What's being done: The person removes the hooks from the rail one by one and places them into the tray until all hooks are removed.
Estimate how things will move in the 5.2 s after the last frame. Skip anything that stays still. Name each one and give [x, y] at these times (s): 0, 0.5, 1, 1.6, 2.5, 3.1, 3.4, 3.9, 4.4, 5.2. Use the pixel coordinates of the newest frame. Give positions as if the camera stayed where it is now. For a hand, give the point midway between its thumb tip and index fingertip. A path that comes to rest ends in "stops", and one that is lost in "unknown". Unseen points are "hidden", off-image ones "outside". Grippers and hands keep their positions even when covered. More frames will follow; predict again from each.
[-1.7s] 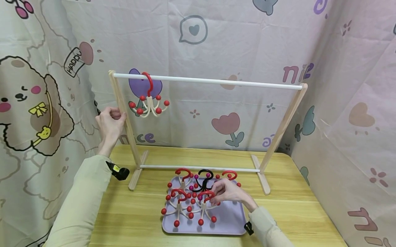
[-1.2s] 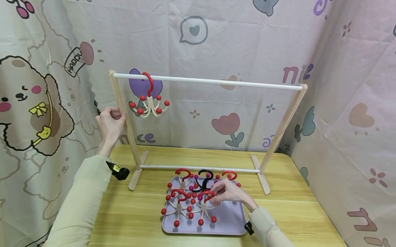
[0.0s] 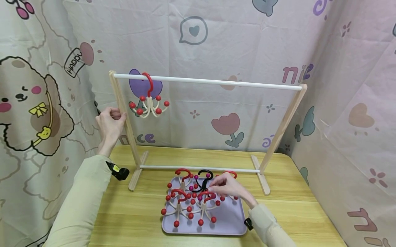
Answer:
right hand: [205, 192] [205, 182] [202, 172] [200, 159] [189, 135] [179, 120] [175, 115] [168, 106] [159, 98] [148, 91]

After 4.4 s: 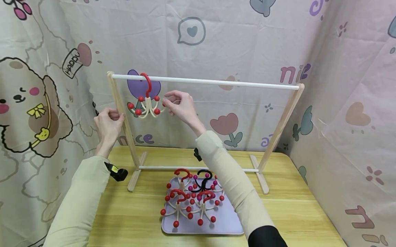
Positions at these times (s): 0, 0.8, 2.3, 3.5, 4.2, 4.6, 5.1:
cream multi-prong hook with red top and red beads: [148, 102] [148, 102] [151, 99] [170, 104] [185, 126] [194, 139] [204, 149]
right hand: [158, 98] [146, 91] [149, 88] [172, 99] [187, 120] [197, 133] [209, 145]

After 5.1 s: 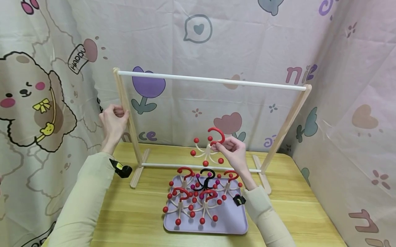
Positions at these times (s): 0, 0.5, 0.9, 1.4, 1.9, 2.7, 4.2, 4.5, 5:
cream multi-prong hook with red top and red beads: [209, 148] [223, 161] [229, 174] [236, 187] [237, 196] [235, 201] [233, 207] stops
right hand: [214, 145] [230, 158] [238, 172] [244, 184] [244, 193] [240, 199] [237, 205] [236, 206] [236, 202]

